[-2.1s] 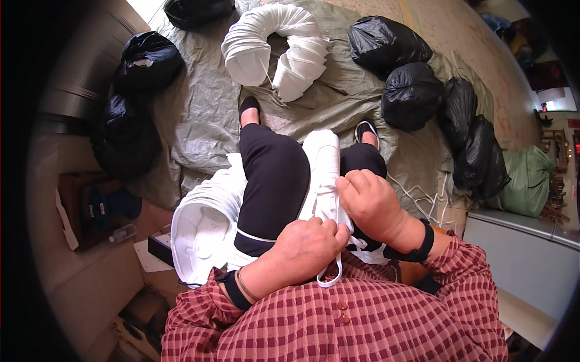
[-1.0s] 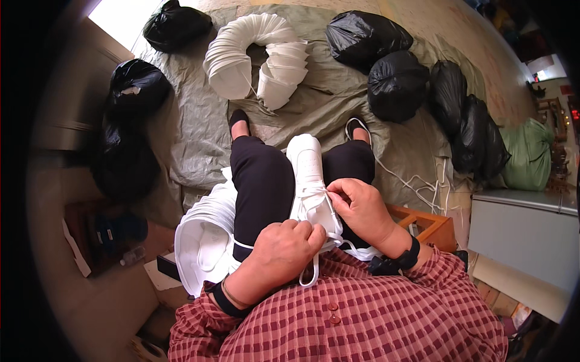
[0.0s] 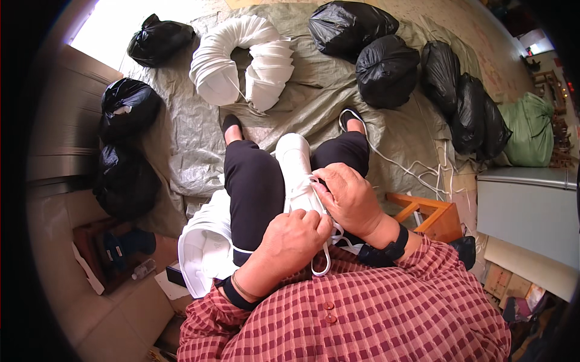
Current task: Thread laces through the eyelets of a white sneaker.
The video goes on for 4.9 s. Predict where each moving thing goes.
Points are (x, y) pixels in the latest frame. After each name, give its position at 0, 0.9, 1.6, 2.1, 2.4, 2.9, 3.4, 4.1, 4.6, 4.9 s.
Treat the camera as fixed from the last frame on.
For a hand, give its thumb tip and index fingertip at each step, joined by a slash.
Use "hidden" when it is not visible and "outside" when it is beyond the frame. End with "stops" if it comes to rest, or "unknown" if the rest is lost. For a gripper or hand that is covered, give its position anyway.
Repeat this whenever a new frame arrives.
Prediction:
white shoelace: (311, 187) (310, 193) (303, 200) (303, 202) (308, 198) (310, 194) (308, 192) (300, 200) (312, 208) (320, 191)
white sneaker: (299, 182) (299, 184) (302, 191) (300, 189) (300, 189) (298, 187) (297, 185) (295, 190) (299, 198) (302, 193)
left hand: (317, 235)/(322, 223) (320, 233)/(321, 218) (295, 237)/(290, 234) (319, 254)/(319, 248) (306, 243)/(307, 234) (317, 231)/(320, 223) (318, 232)/(322, 224) (339, 246)/(333, 241) (309, 226)/(308, 209) (230, 166)/(224, 172)
right hand: (318, 181)/(320, 171) (316, 197)/(324, 182) (324, 193)/(319, 196) (299, 175)/(313, 165) (317, 189)/(320, 184) (313, 171)/(319, 164) (315, 181)/(319, 177) (292, 176)/(302, 156) (303, 212)/(286, 201) (356, 150)/(345, 168)

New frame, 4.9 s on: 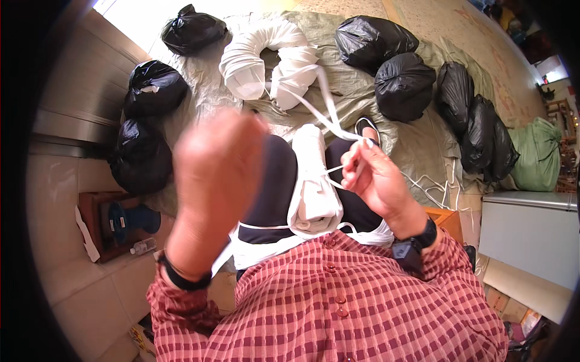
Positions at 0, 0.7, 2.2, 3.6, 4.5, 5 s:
white shoelace: (333, 168) (312, 183) (313, 187) (313, 186) (316, 180) (319, 181)
left hand: (259, 131)/(253, 135) (140, 185)/(140, 189) (297, 190)/(294, 183) (298, 203)/(309, 187) (300, 196)/(312, 182) (314, 203)/(319, 192)
right hand: (366, 142)/(356, 156) (456, 163)/(455, 169) (331, 193)/(335, 177) (327, 187)/(322, 182) (323, 196)/(325, 184) (331, 202)/(330, 194)

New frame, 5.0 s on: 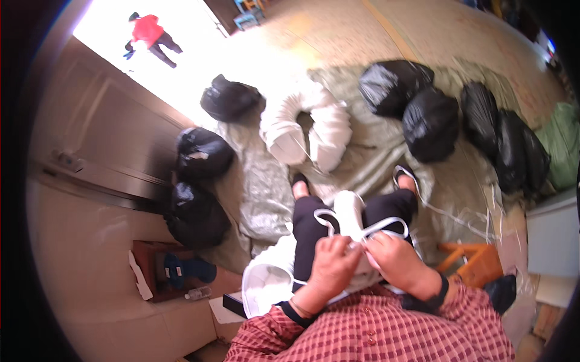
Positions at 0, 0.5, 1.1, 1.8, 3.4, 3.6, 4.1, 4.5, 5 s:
left hand: (356, 257)/(360, 248) (310, 98)/(303, 105) (333, 232)/(331, 226) (331, 257)/(334, 247) (353, 240)/(350, 240) (340, 237)/(335, 241) (352, 266)/(358, 246) (353, 255)/(358, 239) (330, 251)/(332, 242)
right hand: (370, 255)/(369, 248) (368, 243)/(364, 237) (366, 247)/(362, 238) (360, 240)/(363, 230) (385, 221)/(381, 221) (401, 209)/(397, 215) (381, 213)/(373, 220) (369, 192)/(363, 197) (374, 185)/(366, 187)

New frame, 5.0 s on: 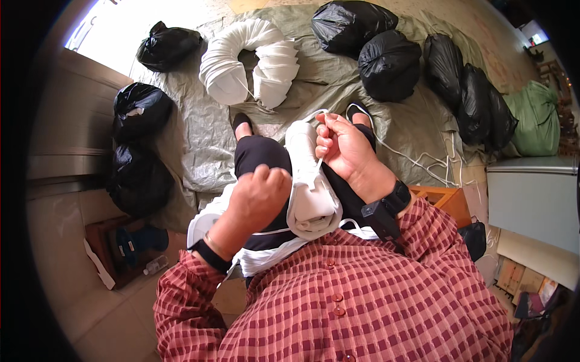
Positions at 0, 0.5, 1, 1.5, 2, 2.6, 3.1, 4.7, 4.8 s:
white shoelace: (314, 176) (310, 185) (307, 186) (307, 186) (308, 187) (313, 187) (314, 186) (307, 188) (307, 188)
left hand: (280, 196)/(281, 185) (217, 208)/(217, 197) (144, 217)/(148, 208) (151, 217)/(152, 211) (236, 202)/(238, 197) (288, 198)/(286, 197) (282, 199)/(282, 199) (299, 206)/(301, 200) (305, 208)/(305, 205)
right hand: (327, 116)/(319, 119) (441, 127)/(436, 126) (408, 214)/(408, 218) (412, 122)/(386, 103) (440, 84)/(434, 96) (348, 184)/(347, 181) (336, 188)/(334, 182) (325, 204)/(321, 199) (323, 210)/(321, 208)

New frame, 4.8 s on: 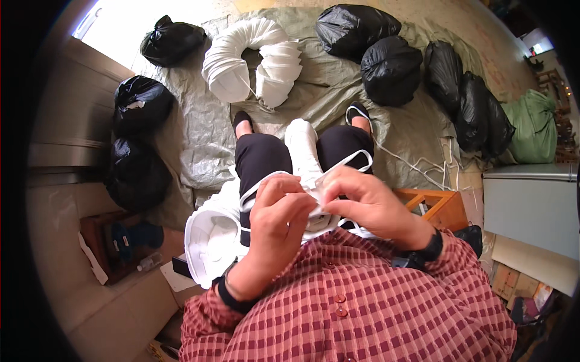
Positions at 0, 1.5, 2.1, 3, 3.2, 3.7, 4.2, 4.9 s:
white shoelace: (311, 185) (285, 216) (307, 208) (314, 178) (315, 184) (312, 187) (309, 194) (310, 193)
left hand: (308, 204)/(309, 201) (100, 338)/(94, 335) (297, 192)/(293, 184) (292, 207)/(299, 220) (243, 201)/(257, 223) (128, 192)/(135, 197) (275, 224)/(280, 208) (278, 211)/(281, 207)
right hand: (327, 207)/(324, 205) (317, 200)/(308, 156) (319, 242)/(311, 233) (387, 56)/(359, 65) (441, 112)/(434, 114) (451, 109)/(442, 106) (344, 198)/(342, 193) (338, 201)/(337, 199)

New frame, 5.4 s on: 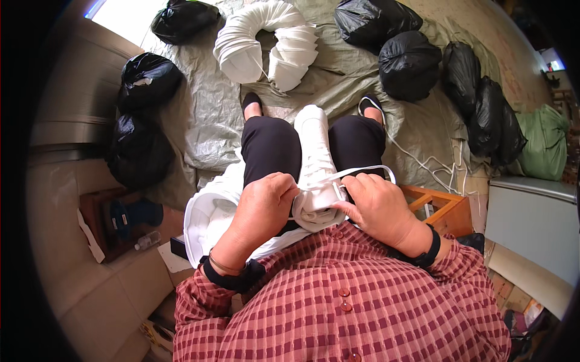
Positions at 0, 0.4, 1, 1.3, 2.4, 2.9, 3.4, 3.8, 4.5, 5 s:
white shoelace: (318, 184) (319, 180) (324, 178) (329, 179) (322, 184) (307, 225) (344, 226) (316, 196) (325, 192) (345, 185)
left hand: (294, 190)/(288, 191) (302, 198)/(294, 195) (295, 208)/(303, 189) (324, 220)/(338, 215) (314, 189)/(317, 184) outside (505, 324)/(498, 311) (298, 180)/(310, 165) (288, 211)/(313, 182) (352, 240)/(351, 229)
right hand: (339, 204)/(346, 186) (343, 197)/(346, 179) (323, 233)/(322, 232) (344, 174)/(334, 171) (329, 185)/(336, 169) (331, 196)/(341, 157) (326, 197)/(341, 165) (326, 236)/(322, 231) (322, 252)/(329, 246) (445, 167)/(406, 191)

